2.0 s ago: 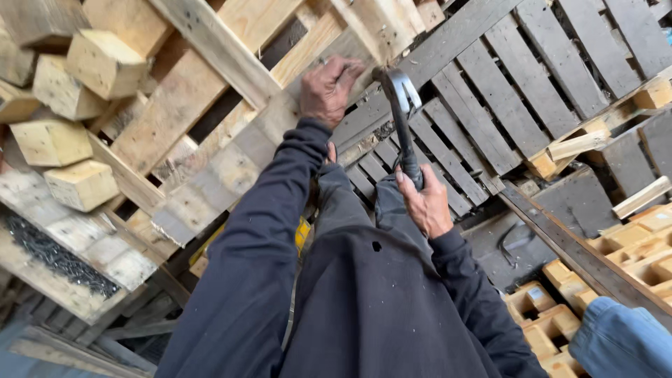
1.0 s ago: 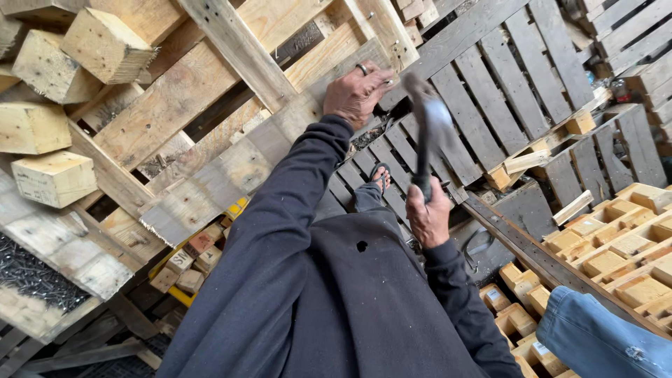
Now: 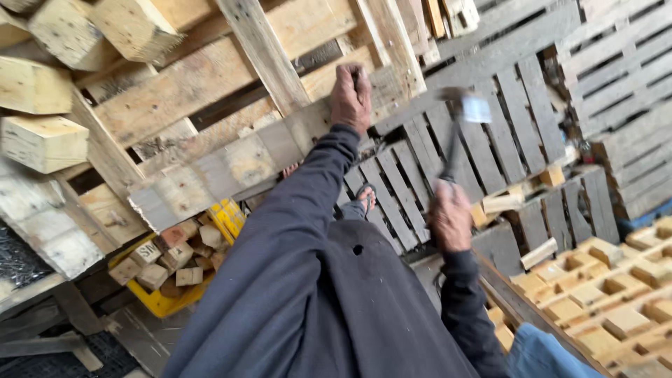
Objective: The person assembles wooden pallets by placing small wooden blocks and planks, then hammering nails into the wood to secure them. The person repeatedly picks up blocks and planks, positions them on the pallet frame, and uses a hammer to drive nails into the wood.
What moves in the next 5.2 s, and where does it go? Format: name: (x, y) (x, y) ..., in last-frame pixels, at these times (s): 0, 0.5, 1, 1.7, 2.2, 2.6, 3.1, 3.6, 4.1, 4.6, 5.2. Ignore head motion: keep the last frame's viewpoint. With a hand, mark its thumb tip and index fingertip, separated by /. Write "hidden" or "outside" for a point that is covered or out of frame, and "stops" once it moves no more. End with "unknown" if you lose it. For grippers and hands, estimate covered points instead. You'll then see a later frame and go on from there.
claw hammer with black grip: (454, 145) (433, 143) (415, 146) (399, 142) (382, 159) (360, 187) (386, 166) (396, 168) (422, 138) (425, 127) (540, 150)
left hand: (365, 70)/(364, 71) (356, 70)/(360, 65) (356, 62)/(361, 60) (327, 74)/(334, 69) (353, 88)/(351, 102) (362, 117)/(355, 116) (366, 94)/(362, 96) (381, 88)/(380, 77) (383, 88)/(381, 77) (346, 69)/(345, 52) (349, 65)/(350, 52)
right hand: (445, 183)/(437, 195) (431, 183)/(429, 190) (415, 184)/(416, 192) (392, 190)/(390, 196) (373, 196)/(366, 204) (361, 203)/(337, 208) (369, 199)/(364, 204) (386, 202)/(385, 204) (410, 176)/(411, 180) (433, 153)/(433, 164) (538, 146)/(534, 153)

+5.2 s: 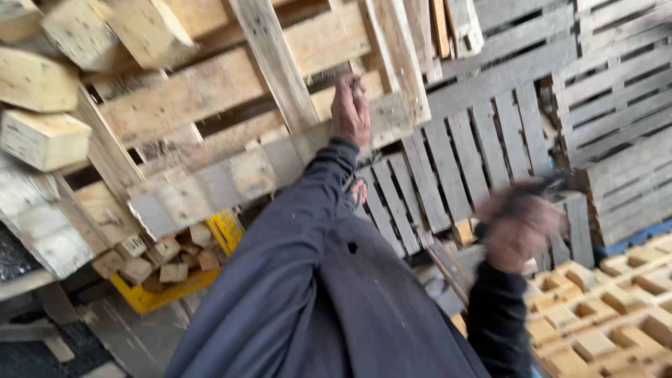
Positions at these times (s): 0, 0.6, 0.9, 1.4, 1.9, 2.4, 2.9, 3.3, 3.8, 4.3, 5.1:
claw hammer with black grip: (530, 191) (409, 156) (401, 96) (320, 46) (344, 59) stops
weathered grey plank: (273, 166) (273, 166) (273, 166) (273, 166) (292, 158) (285, 149) (287, 147) (289, 144) (288, 139) (286, 143) (235, 172)
wooden block with dark knot and protruding nails: (150, 31) (150, 31) hidden hidden hidden hidden hidden hidden hidden hidden (146, 125)
left hand: (357, 89)/(360, 77) (366, 84)/(368, 69) (302, 93)/(314, 90) (210, 204)/(199, 197) (290, 189)/(260, 133) (283, 182)/(250, 128) (274, 175)/(247, 129) (272, 173)/(243, 128) (246, 149)/(217, 138) (185, 218)/(119, 177) (178, 231)/(130, 186)
right hand: (529, 191)/(525, 195) (407, 194)/(405, 203) (391, 157)/(408, 148) (337, 112)/(336, 90) (316, 173)/(321, 141) (293, 154)/(290, 116) (285, 165)/(281, 116) (287, 157)/(267, 143) (295, 158)/(315, 144) (238, 210)/(230, 178) (169, 139)/(184, 99)

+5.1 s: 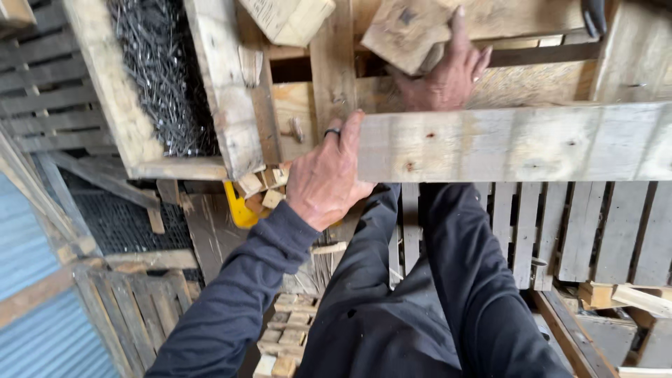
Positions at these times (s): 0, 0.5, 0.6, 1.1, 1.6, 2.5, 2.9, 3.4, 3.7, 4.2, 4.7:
weathered grey plank: (556, 143) (582, 147) (580, 150) (563, 129) (554, 125) (562, 128) (550, 126) (562, 125) (564, 129) (560, 128) (581, 135)
wooden block with dark knot and protruding nails: (407, 34) (386, 40) stops
left hand: (372, 186)/(353, 110) (366, 190)/(337, 113) (379, 196)/(349, 110) (523, 173)/(534, 89) (526, 168)/(531, 91) (518, 172)/(522, 97) (517, 170)/(524, 93) (526, 165)/(532, 93) (538, 165)/(539, 100) (530, 164)/(541, 92) (561, 171)/(564, 88)
right hand: (385, 67)/(459, 13) (413, 201)/(417, 172) (468, 219)/(481, 197) (518, 164)/(570, 94) (504, 166)/(537, 108) (512, 166)/(574, 92) (501, 165)/(528, 105) (507, 166)/(540, 93) (512, 162)/(534, 103) (511, 158)/(529, 113) unknown

